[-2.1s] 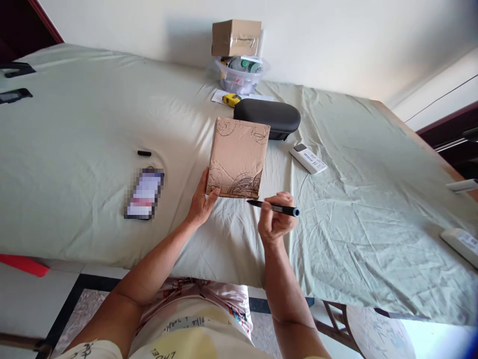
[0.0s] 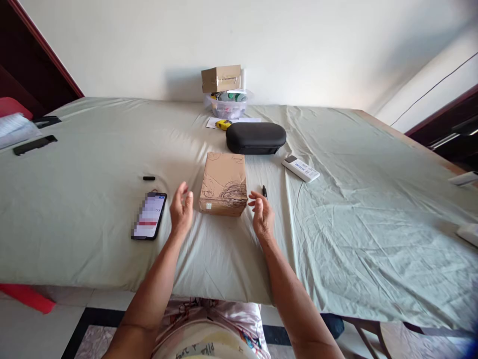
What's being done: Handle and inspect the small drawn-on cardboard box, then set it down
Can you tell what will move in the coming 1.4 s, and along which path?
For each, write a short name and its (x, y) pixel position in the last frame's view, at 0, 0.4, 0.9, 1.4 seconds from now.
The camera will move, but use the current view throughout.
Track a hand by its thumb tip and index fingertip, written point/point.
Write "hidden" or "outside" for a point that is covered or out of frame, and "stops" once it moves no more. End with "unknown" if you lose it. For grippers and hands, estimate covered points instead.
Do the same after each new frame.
smartphone with lit screen: (149, 215) (149, 215) (155, 216) (212, 209)
left hand: (188, 191)/(184, 183) (149, 220)/(126, 222) (162, 229)/(142, 222) (224, 231)/(193, 216)
right hand: (258, 197)/(249, 193) (270, 196)/(262, 192) (270, 194)/(265, 192) (241, 254)/(224, 230)

